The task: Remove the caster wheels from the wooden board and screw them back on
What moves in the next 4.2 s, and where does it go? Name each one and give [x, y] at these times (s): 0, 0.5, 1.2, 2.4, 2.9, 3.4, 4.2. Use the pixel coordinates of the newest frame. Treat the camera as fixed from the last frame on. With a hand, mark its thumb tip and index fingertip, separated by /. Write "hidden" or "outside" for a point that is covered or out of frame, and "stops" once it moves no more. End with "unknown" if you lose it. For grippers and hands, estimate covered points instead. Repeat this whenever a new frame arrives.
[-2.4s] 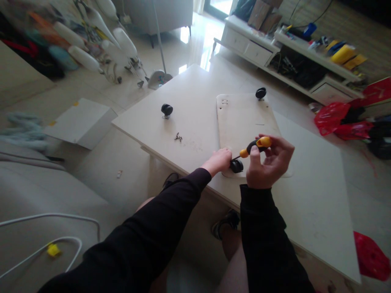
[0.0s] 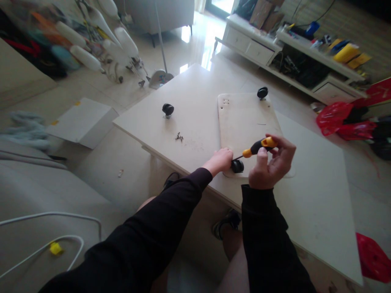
yellow and black screwdriver: [256, 148] [257, 148] [256, 146] [293, 149] [260, 159] [245, 161] [265, 162]
black caster wheel: [237, 166] [237, 166] [237, 166] [237, 166] [236, 167] [243, 163] [259, 164]
left hand: [229, 160]/[231, 161] [229, 160]/[231, 161] [229, 161]/[231, 161] [229, 159]/[231, 161] [228, 161]/[229, 162] [228, 160]/[230, 163] [177, 133]/[176, 134]
right hand: [259, 149]/[269, 136] [254, 147]/[269, 137] [257, 146]/[271, 135] [299, 152]/[320, 146] [241, 159]/[256, 147] [239, 167]/[244, 153] [253, 166]/[263, 154]

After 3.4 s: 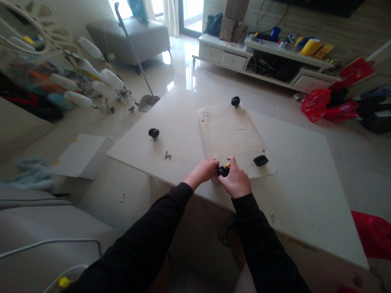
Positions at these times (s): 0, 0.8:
yellow and black screwdriver: [228, 167] [246, 165]
black caster wheel: [222, 171] [236, 169]
left hand: [215, 168]/[217, 171] [165, 152]/[165, 153]
right hand: [222, 174]/[226, 160] [235, 171]/[243, 158]

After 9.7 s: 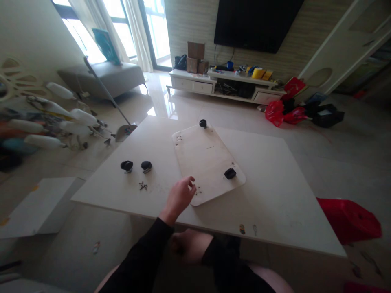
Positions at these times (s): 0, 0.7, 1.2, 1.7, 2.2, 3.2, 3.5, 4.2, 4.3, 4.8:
yellow and black screwdriver: hidden [247, 195] [251, 207] [258, 200] [251, 176] [235, 181] [228, 184] [228, 185] [230, 185] [232, 184]
left hand: [194, 187]/[196, 185] [192, 188]/[189, 190] [186, 187]/[185, 188] [203, 197]/[204, 185] [214, 197]/[216, 186] [214, 194]/[219, 186] [223, 197]/[226, 192] [227, 194]/[226, 196] stops

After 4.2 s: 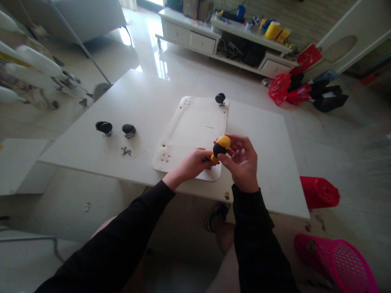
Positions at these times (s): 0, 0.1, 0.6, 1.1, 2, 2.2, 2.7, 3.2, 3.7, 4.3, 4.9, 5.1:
yellow and black screwdriver: [219, 150] [221, 149] [223, 149] [224, 149] [225, 150] [233, 152] [268, 155] [266, 157] stops
left hand: [216, 163]/[215, 165] [217, 162]/[214, 166] [219, 161]/[216, 165] [218, 162]/[216, 166] [218, 164]/[214, 167] [220, 169]/[216, 165] [208, 168]/[210, 172] stops
right hand: [213, 158]/[226, 137] [211, 160]/[224, 138] [209, 159]/[224, 140] [210, 158]/[224, 140] [210, 158]/[225, 139] [216, 152]/[230, 139] [264, 140]/[273, 142] [260, 143]/[268, 144] [258, 143]/[266, 145] stops

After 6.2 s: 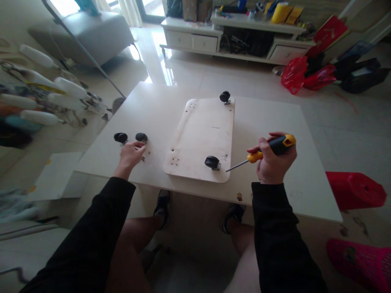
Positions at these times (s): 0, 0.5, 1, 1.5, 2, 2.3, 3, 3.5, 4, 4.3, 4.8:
yellow and black screwdriver: [269, 149] [264, 140] [244, 141] [239, 143] [237, 144] [233, 143] [221, 141] [224, 142] stops
left hand: [146, 148]/[146, 148] [205, 165]/[207, 155] [216, 167]/[218, 159] [216, 167]/[218, 160] [215, 167]/[218, 160] [216, 165]/[220, 158] [223, 158]/[221, 156] [225, 158]/[224, 162] [226, 159]/[225, 162] [226, 159]/[224, 161] [225, 156]/[224, 159]
right hand: [259, 137]/[270, 135] [256, 135]/[275, 131] [241, 142]/[255, 127] [236, 145]/[248, 128] [232, 148]/[242, 128] [231, 147]/[237, 127] [221, 150]/[230, 134] [220, 154]/[231, 136] [220, 153]/[229, 137] [218, 151]/[228, 137] [217, 151]/[228, 136]

